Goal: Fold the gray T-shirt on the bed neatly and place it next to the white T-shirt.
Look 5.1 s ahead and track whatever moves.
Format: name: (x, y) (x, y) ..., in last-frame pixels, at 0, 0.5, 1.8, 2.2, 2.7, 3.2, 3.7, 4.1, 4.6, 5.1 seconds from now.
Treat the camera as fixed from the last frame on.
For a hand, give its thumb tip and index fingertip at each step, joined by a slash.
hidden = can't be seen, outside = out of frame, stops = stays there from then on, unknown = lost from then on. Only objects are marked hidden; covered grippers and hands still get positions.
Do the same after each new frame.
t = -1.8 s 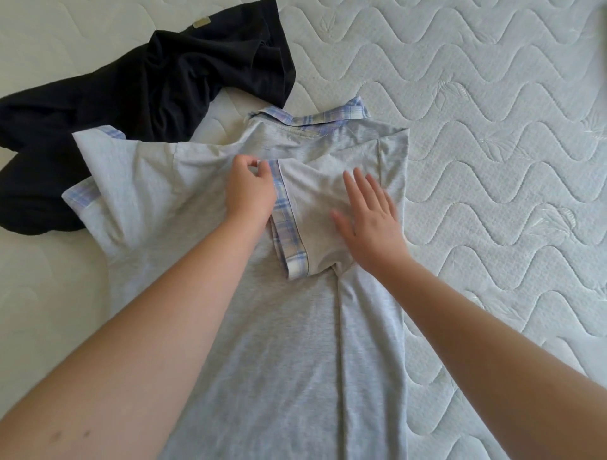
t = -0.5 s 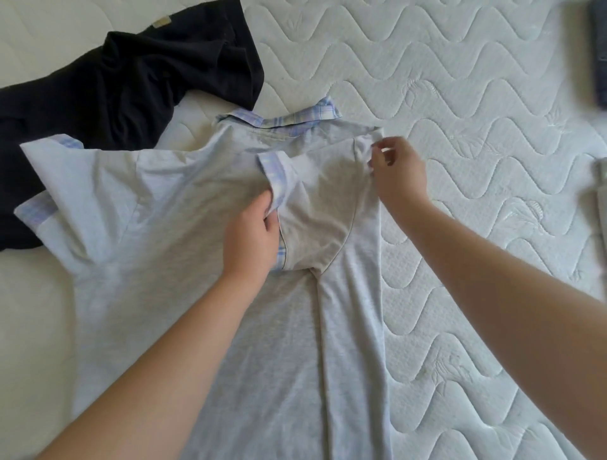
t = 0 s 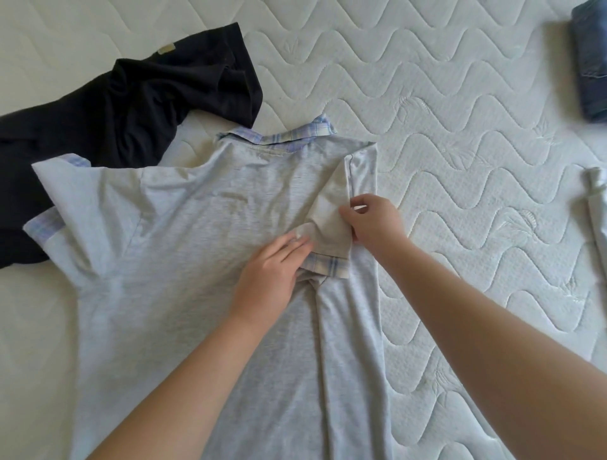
gray T-shirt with plaid trim: (228, 308) (226, 306) (234, 308) (236, 320) (232, 329) (231, 337) (232, 329) (237, 337) (237, 337) (243, 319)
left hand: (291, 266)/(308, 244) (310, 272)/(314, 261) (332, 372)/(325, 374) (355, 450)/(340, 448) outside outside outside (259, 399)/(258, 380) (72, 257)/(31, 239) (69, 256)/(60, 243)
right hand: (341, 205)/(342, 207) (345, 162)/(362, 166) (366, 339)/(382, 349) (374, 407)/(386, 401) outside outside outside (331, 402)/(332, 367) (205, 277)/(211, 246) (164, 206)/(178, 178)

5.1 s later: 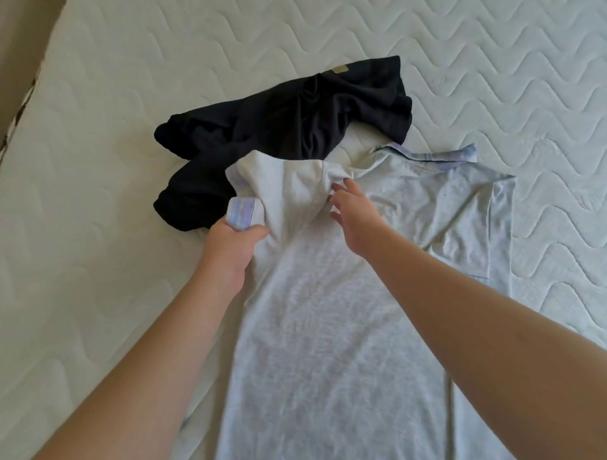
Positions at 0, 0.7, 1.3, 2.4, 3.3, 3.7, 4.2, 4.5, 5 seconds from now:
left hand: (265, 230)/(262, 217) (322, 185)/(294, 175) (257, 142)/(271, 140) (330, 169)/(314, 168) (337, 155)/(335, 156) (330, 159)/(302, 155) (251, 188)/(231, 192) (319, 182)/(312, 191) (296, 218)/(295, 216)
right hand: (334, 200)/(339, 179) (328, 194)/(329, 175) (333, 183)/(332, 170) (381, 144)/(379, 140) (381, 143)/(383, 131) (373, 169)/(358, 159) (315, 184)/(305, 177) (339, 172)/(325, 175) (340, 226)/(353, 235)

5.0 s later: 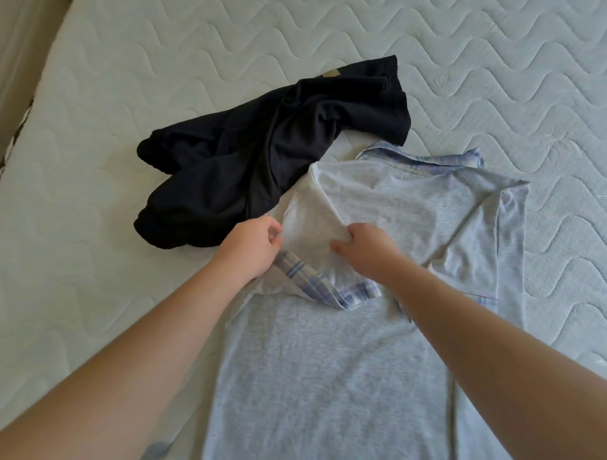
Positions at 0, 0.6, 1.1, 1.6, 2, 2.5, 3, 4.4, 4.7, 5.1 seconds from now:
gray T-shirt with plaid trim: (377, 332) (406, 333) (402, 331) (404, 333) (406, 332) (398, 340) (402, 355) (409, 390) (408, 387) (411, 398)
left hand: (281, 234)/(281, 231) (316, 237)/(305, 223) (313, 216)/(307, 217) (323, 225)/(318, 228) (320, 223)/(314, 220) (310, 258)/(295, 248) (302, 405)/(291, 403) outside outside outside
right hand: (330, 242)/(345, 250) (375, 213)/(387, 206) (331, 173)/(330, 178) (331, 164)/(328, 163) (370, 195)/(379, 193) (368, 261)/(370, 265) (334, 347)/(337, 334) outside outside outside

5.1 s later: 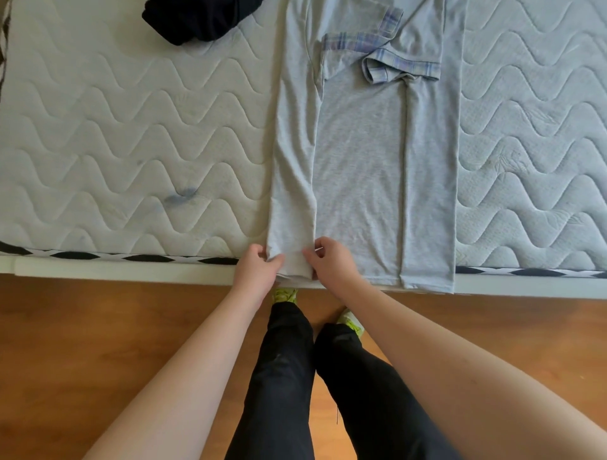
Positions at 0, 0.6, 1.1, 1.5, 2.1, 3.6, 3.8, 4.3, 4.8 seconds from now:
gray T-shirt with plaid trim: (366, 102) (364, 107) (364, 107) (365, 106) (365, 105) (370, 104) (371, 101) (373, 94) (374, 91)
left hand: (282, 252)/(273, 251) (307, 289)/(273, 240) (270, 282)/(263, 248) (267, 287)/(284, 263) (295, 195)/(296, 168) (299, 76)/(300, 72) (302, 25)/(310, 10) outside outside
right hand: (307, 247)/(307, 251) (307, 245)/(308, 252) (316, 256)/(315, 257) (319, 261)/(326, 264) (328, 157)/(323, 153) (332, 53)/(334, 56) (344, 33)/(354, 42) (391, 18)/(387, 8) (330, 32)/(338, 12)

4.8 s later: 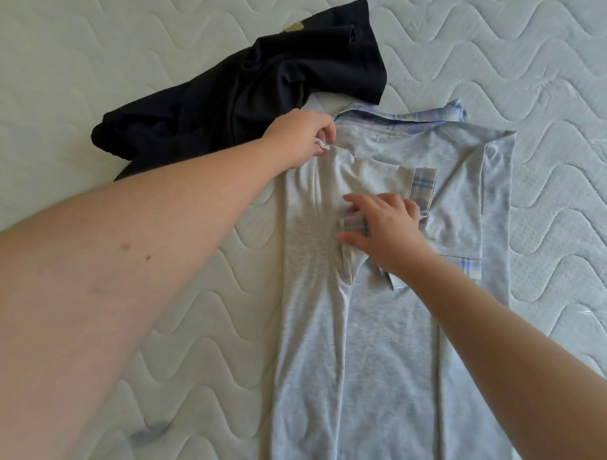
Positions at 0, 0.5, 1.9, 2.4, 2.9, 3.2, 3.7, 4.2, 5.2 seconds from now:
gray T-shirt with plaid trim: (396, 299) (396, 308) (393, 317) (391, 335) (393, 355) (393, 354) (393, 350) (387, 333) (391, 320)
left hand: (322, 146)/(331, 139) (315, 151)/(316, 133) (289, 345)/(295, 342) (296, 406)/(309, 397) outside outside (288, 411)/(269, 388) (279, 355)/(284, 361) (298, 253)/(297, 256)
right hand: (336, 229)/(346, 193) (437, 275)/(424, 251) (303, 395)/(305, 382) outside/(292, 450) outside outside (326, 444)/(346, 406) (329, 394)/(336, 392) (336, 285)/(344, 283)

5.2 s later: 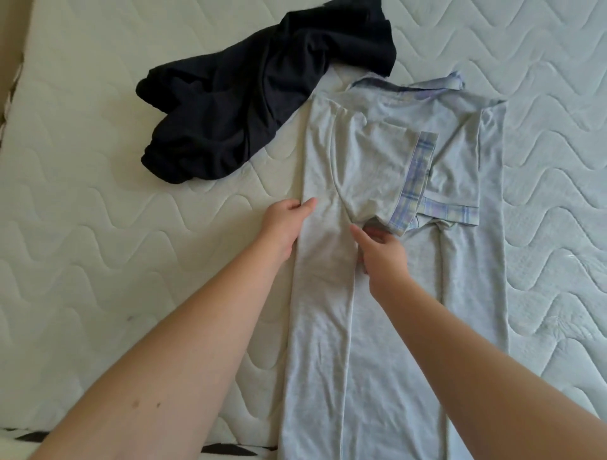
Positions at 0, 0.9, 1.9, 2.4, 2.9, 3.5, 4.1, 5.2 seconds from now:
gray T-shirt with plaid trim: (400, 258) (402, 240) (402, 238) (401, 242) (401, 249) (400, 248) (402, 242) (401, 257)
left hand: (318, 200)/(314, 207) (307, 90)/(310, 105) (335, 102)/(334, 93) (334, 119)/(318, 105) (325, 150)/(318, 146) (328, 103)/(324, 119) (378, 170)/(369, 140) (305, 351)/(289, 327)
right hand: (352, 225)/(357, 229) (415, 150)/(445, 145) (352, 206)/(348, 188) (376, 197)/(384, 180) (408, 238)/(395, 207) (345, 198)/(351, 173) (404, 196)/(419, 169) (480, 353)/(512, 349)

